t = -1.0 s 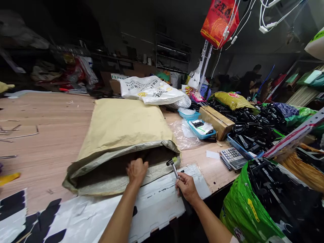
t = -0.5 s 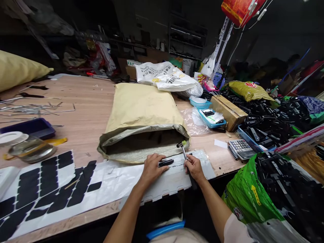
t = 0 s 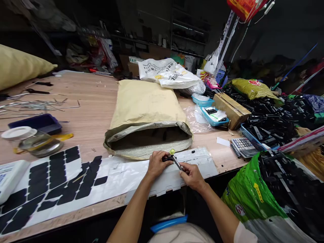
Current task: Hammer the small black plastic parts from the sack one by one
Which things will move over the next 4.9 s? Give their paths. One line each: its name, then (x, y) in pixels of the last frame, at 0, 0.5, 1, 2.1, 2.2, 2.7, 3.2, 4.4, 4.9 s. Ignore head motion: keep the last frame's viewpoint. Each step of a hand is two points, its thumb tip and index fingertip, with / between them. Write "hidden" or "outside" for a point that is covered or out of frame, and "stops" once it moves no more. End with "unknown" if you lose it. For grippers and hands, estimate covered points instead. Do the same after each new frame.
small hammer with yellow-tipped head: (178, 165) (182, 162) (189, 157) (188, 156) (188, 156) (188, 155) (187, 158) (184, 157) (188, 156)
small black plastic part: hidden hidden hidden hidden hidden (163, 139) (167, 159) (168, 159) (182, 216)
left hand: (172, 161)/(169, 157) (173, 160)/(173, 156) (173, 159)/(172, 156) (180, 165)/(179, 166) (172, 143)/(171, 144) (168, 140)/(166, 141) (169, 161)/(168, 155) (170, 160)/(169, 156) (183, 222)/(184, 217)
right hand: (180, 172)/(175, 166) (183, 171)/(179, 165) (188, 161)/(186, 156) (187, 161)/(185, 157) (187, 161)/(185, 157) (188, 160)/(185, 156) (186, 163)/(184, 157) (184, 163)/(182, 157) (187, 160)/(185, 155)

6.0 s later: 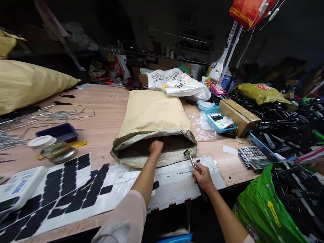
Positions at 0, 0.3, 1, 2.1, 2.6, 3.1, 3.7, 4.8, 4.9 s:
small hammer with yellow-tipped head: (193, 164) (193, 163) (185, 171) (188, 168) (192, 165) stops
small black plastic part: hidden hidden (171, 167) (171, 167) (183, 226) hidden hidden hidden hidden
right hand: (192, 169)/(189, 164) (193, 168)/(190, 164) (187, 179)/(184, 172) (189, 175)/(186, 168) (192, 171)/(189, 165) stops

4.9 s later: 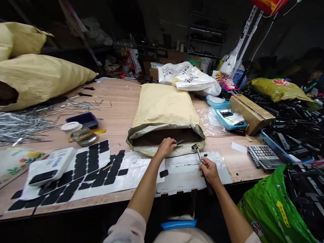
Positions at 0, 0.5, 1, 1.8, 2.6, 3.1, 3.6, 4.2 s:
small hammer with yellow-tipped head: (200, 158) (198, 159) (184, 159) (195, 157) (194, 158) (199, 156) (199, 155) (195, 158)
small black plastic part: (178, 142) (177, 151) (175, 151) (177, 151) (176, 202) hidden hidden hidden
left hand: (175, 144)/(176, 144) (180, 154)/(179, 151) (180, 154)/(178, 151) (180, 153)/(179, 150) (182, 209)/(181, 205) (190, 142)/(187, 139) (184, 137)/(181, 138) (181, 162)/(180, 158)
right hand: (199, 163)/(198, 158) (197, 165)/(194, 159) (185, 165)/(182, 162) (194, 163)/(192, 157) (194, 163)/(192, 158) (198, 160)/(195, 155) (198, 160)/(195, 156) (194, 164)/(192, 158)

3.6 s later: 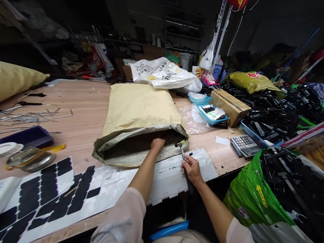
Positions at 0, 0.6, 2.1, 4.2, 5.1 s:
small hammer with yellow-tipped head: (183, 156) (180, 160) (185, 161) (183, 159) (171, 165)
left hand: (167, 139)/(164, 140) (166, 167)/(164, 162) (164, 162)/(163, 162) unknown
right hand: (182, 161)/(180, 158) (179, 167)/(177, 160) (184, 166)/(182, 160) (183, 166)/(180, 161) (174, 174)/(170, 168)

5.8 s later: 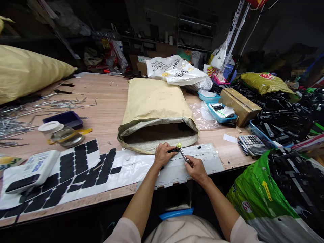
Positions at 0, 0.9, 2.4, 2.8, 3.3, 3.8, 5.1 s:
small hammer with yellow-tipped head: (184, 157) (191, 152) (191, 152) (195, 149) (195, 149) (195, 149) (184, 156)
small black plastic part: (173, 150) (168, 180) hidden hidden hidden hidden hidden
left hand: (176, 152)/(177, 148) (175, 176)/(172, 184) (189, 210)/(186, 207) (184, 142)/(182, 144) unknown
right hand: (186, 163)/(183, 157) (191, 157)/(189, 152) (191, 158)/(188, 153) (193, 155)/(191, 150) (194, 154)/(191, 149) (194, 155)/(191, 150) (186, 163)/(183, 158)

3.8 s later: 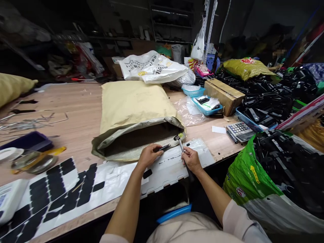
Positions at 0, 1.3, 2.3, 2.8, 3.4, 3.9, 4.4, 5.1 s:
small hammer with yellow-tipped head: (182, 148) (171, 157) (177, 153) (180, 152) (180, 151) (174, 157) (171, 167) (179, 150)
small black plastic part: hidden hidden hidden hidden (158, 132) (164, 160) stops
left hand: (163, 150)/(162, 147) (165, 154)/(165, 151) (172, 211)/(174, 201) (166, 124)/(164, 128) (166, 132)/(163, 133) (167, 162)/(165, 159) stops
right hand: (182, 154)/(179, 149) (174, 164)/(171, 159) (177, 161)/(176, 154) (178, 159)/(177, 152) (178, 158)/(176, 153) (175, 165)/(172, 159) (174, 174)/(170, 168) (180, 157)/(177, 151)

